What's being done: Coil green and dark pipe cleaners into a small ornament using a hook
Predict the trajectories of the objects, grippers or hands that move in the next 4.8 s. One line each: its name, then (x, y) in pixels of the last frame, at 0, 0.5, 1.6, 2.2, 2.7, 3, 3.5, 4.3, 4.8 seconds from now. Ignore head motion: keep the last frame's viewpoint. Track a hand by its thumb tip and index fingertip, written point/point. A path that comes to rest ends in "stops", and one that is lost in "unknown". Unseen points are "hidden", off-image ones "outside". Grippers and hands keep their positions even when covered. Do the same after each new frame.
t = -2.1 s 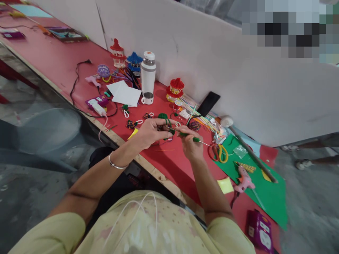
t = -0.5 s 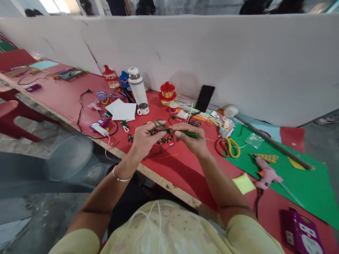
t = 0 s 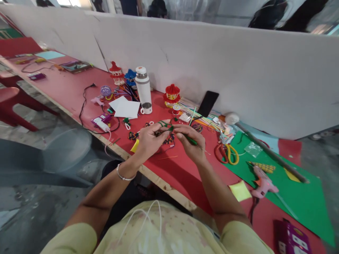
left hand: (172, 132)/(170, 123) (172, 125)/(171, 120) (175, 129)/(173, 128) (178, 134)/(175, 121) (173, 133)/(172, 122) (169, 130)/(172, 124) (170, 128)/(168, 117) (169, 129)/(164, 116) (171, 131)/(166, 117)
right hand: (177, 135)/(173, 132) (175, 138)/(173, 134) (177, 139)/(175, 134) (180, 138)/(178, 134) (180, 136)/(177, 133) (179, 136)/(176, 133) (178, 137)/(175, 133) (183, 132)/(179, 130) (182, 132)/(178, 129)

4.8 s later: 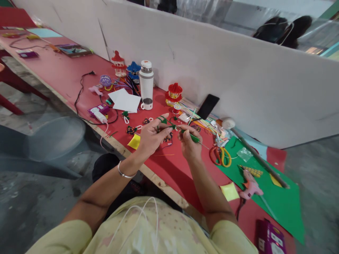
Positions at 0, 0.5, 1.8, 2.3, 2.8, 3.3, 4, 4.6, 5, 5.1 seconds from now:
green-handled crochet hook: (192, 137) (192, 137) (191, 137) (191, 138) (190, 139) (185, 146) (174, 144) (171, 143) (174, 145) (173, 146)
small dark green yarn ornament: (172, 126) (172, 126) (171, 127) (170, 130) (168, 132) (167, 130) (159, 129) (159, 131) stops
left hand: (174, 128)/(169, 114) (173, 129)/(169, 115) (172, 128)/(168, 115) (171, 134)/(168, 118) (161, 125)/(166, 119) (167, 133)/(165, 119) (160, 131)/(158, 117) (158, 130)/(158, 118) (160, 132)/(160, 120) (161, 132)/(160, 120)
right hand: (185, 131)/(181, 128) (185, 131)/(180, 128) (180, 132)/(180, 130) (181, 132)/(180, 130) (178, 133)/(178, 132) (175, 137)/(174, 135) (165, 137)/(164, 133) (160, 138)/(163, 136) (164, 138)/(166, 137) (163, 139)/(165, 138)

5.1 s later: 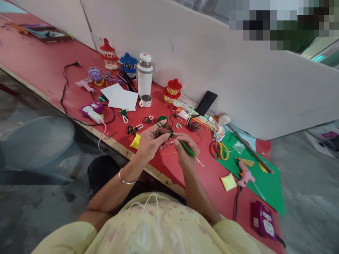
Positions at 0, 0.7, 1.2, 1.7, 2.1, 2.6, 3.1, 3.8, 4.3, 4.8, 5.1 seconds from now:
green-handled crochet hook: (186, 147) (191, 148) (195, 148) (196, 149) stops
left hand: (173, 134)/(168, 120) (177, 136)/(172, 125) stops
right hand: (175, 141)/(176, 140) (181, 143)/(182, 141) (185, 142)/(185, 141) (185, 143)/(185, 142) (185, 143)/(184, 142) stops

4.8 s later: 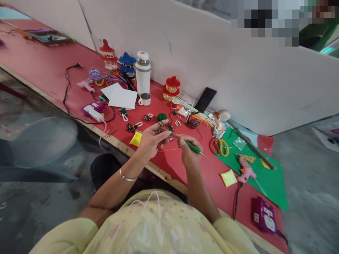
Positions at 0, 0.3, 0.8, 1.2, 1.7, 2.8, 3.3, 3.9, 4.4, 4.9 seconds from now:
green-handled crochet hook: (192, 147) (191, 146) (190, 147) (191, 148) (192, 145) (188, 138) (194, 132) (199, 134) stops
left hand: (174, 132)/(170, 121) (174, 131)/(170, 121) (174, 132)/(171, 121) (176, 135)/(171, 121) (174, 135)/(171, 121) (172, 133)/(172, 121) (171, 133)/(174, 127) (169, 132)/(174, 128) (169, 132)/(174, 133) (169, 132)/(172, 136)
right hand: (180, 140)/(180, 139) (180, 140)/(181, 138) (181, 140)/(177, 138) (183, 141)/(181, 137) (186, 138)/(181, 136) (183, 133)/(177, 131) (186, 132)/(180, 133) (188, 135)/(182, 134) (191, 133)/(184, 134) (186, 135)/(182, 135)

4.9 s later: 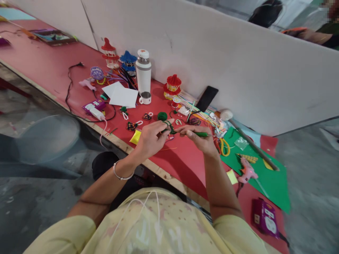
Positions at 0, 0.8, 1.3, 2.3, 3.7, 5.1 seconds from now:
green-handled crochet hook: (198, 133) (189, 142) (187, 144) (193, 138) (191, 141) (193, 145)
left hand: (168, 131)/(171, 134) (169, 129)/(169, 119) (166, 130)/(168, 121) (172, 132)/(174, 123) (166, 131)/(168, 124) (173, 134)/(174, 122)
right hand: (185, 133)/(180, 134) (175, 138)/(171, 134) (172, 143)/(168, 136) (185, 136)/(178, 135) (176, 144)/(172, 136) (177, 146)/(173, 139)

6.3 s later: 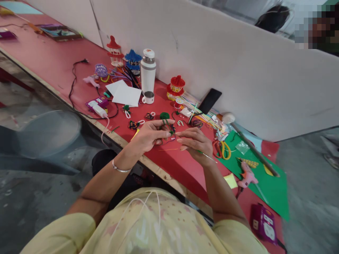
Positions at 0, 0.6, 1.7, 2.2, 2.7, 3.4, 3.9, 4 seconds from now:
green-handled crochet hook: (197, 150) (198, 151) (183, 146) (186, 146) (194, 151) (198, 143) (195, 160) (195, 159)
small dark green yarn ornament: (172, 132) (170, 134) (166, 128) (167, 131) (168, 133) (169, 137) (169, 134) (170, 134)
left hand: (173, 135)/(175, 123) (170, 137)/(176, 126) (173, 132)/(170, 115) (167, 133)/(171, 118) (168, 135)/(172, 122) (168, 142)/(177, 129) (168, 137)/(177, 124) (169, 137)/(177, 123)
right hand: (179, 148)/(177, 141) (182, 152)/(177, 144) (170, 138)/(170, 131) (170, 143)/(170, 135) (176, 148)/(175, 141) (186, 143)/(180, 141) (177, 151)/(175, 145) (177, 151)/(175, 145)

